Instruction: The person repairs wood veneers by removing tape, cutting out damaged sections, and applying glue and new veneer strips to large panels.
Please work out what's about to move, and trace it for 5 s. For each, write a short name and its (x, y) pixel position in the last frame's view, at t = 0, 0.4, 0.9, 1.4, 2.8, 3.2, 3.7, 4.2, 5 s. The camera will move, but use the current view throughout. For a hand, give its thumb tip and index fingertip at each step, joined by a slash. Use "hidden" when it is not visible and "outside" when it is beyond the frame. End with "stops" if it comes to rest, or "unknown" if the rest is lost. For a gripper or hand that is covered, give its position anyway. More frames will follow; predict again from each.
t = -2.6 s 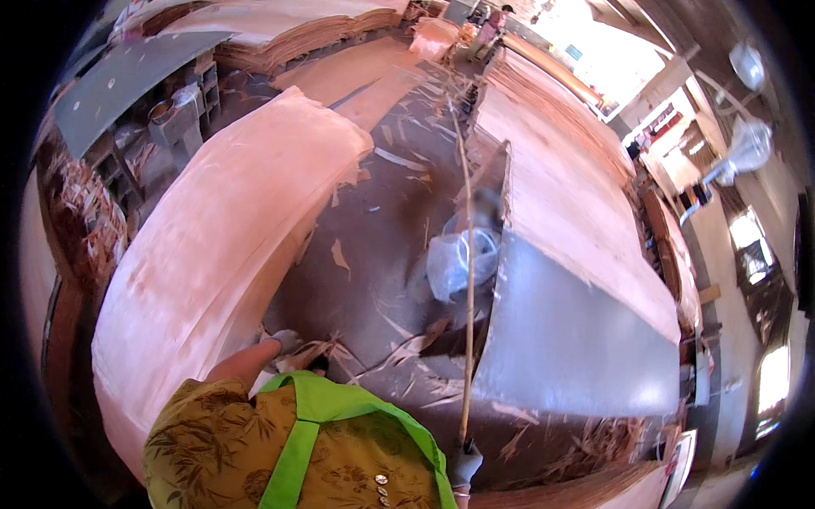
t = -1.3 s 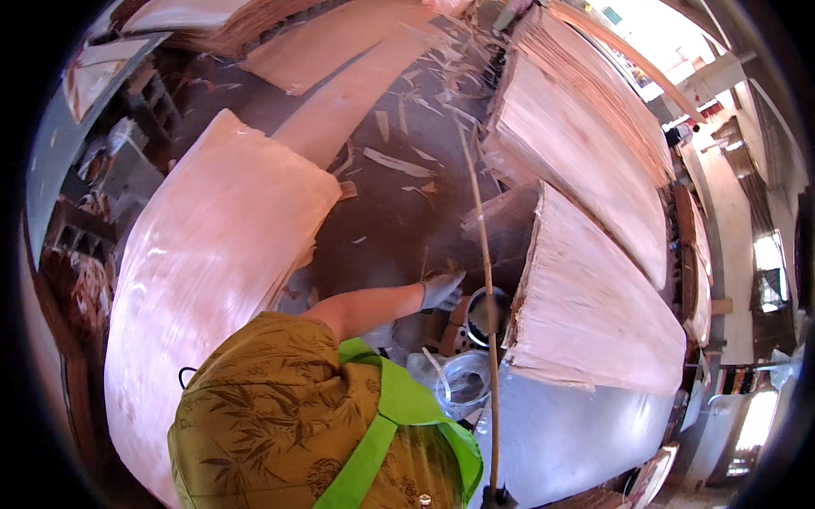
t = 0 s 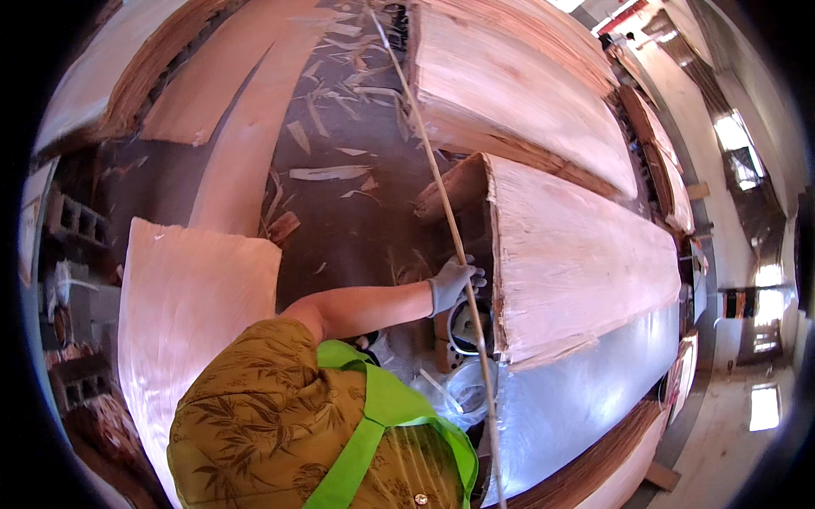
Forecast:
long thin bamboo stick: (456, 242) (562, 268) (630, 323) (605, 263) (571, 228) (572, 228) (570, 228) (573, 230) (593, 231)
large thin wood veneer sheet: (579, 255) (579, 255) (579, 255) (579, 255) (555, 278) (558, 271) (553, 274) (558, 266) (589, 239)
small black utility knife: hidden hidden hidden hidden (513, 386) (525, 392) (509, 351) (513, 340) (592, 264)
left hand: (478, 269)/(475, 265) (525, 332)/(521, 339) (501, 293)/(495, 303) (524, 248)/(517, 260) (504, 214)/(501, 217) (502, 212)/(499, 215) (500, 211)/(498, 214) (502, 213)/(499, 216) (506, 221)/(498, 225)
right hand: outside (457, 430)/(456, 433) (553, 373)/(557, 376) (547, 282)/(542, 284) (523, 380)/(521, 379) (534, 387)/(533, 380) (508, 347)/(510, 357) (512, 344)/(515, 347) (579, 256)/(577, 256)

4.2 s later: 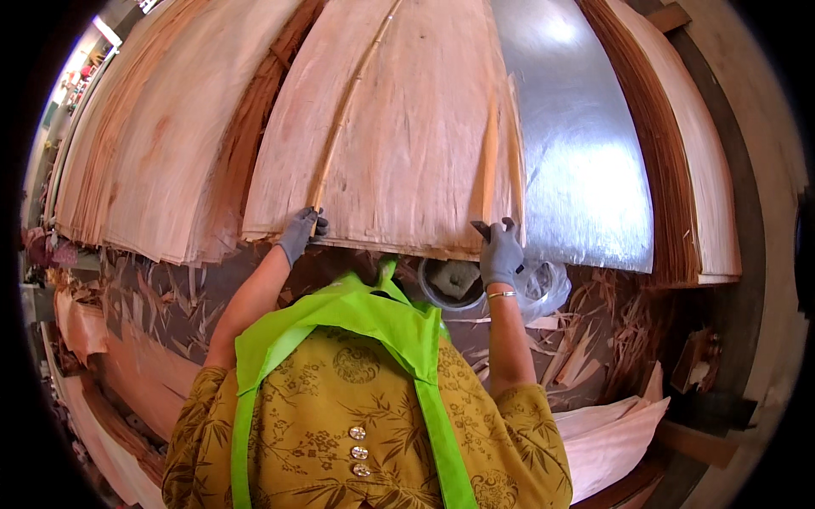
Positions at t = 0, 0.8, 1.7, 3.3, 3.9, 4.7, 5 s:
long thin bamboo stick: (346, 99) (351, 72) hidden hidden hidden hidden hidden
large thin wood veneer sheet: (395, 121) (364, 82) (332, 77) (319, 104) (337, 104) (290, 69) (283, 59)
small black utility knife: (484, 232) (406, 131) (290, 174) (310, 114) (386, 141) (344, 124) (361, 121)
left hand: (316, 210)/(320, 211) (326, 212)/(332, 219) (361, 246)/(364, 255) (244, 217)/(254, 212) (237, 217)/(247, 213) (127, 133)/(131, 123) (91, 133)/(95, 116)
right hand: (489, 235)/(494, 231) (388, 157)/(388, 156) (292, 180)/(288, 180) (288, 117)/(310, 123) (362, 148)/(383, 147) (329, 132)/(339, 147) (342, 132)/(352, 141)

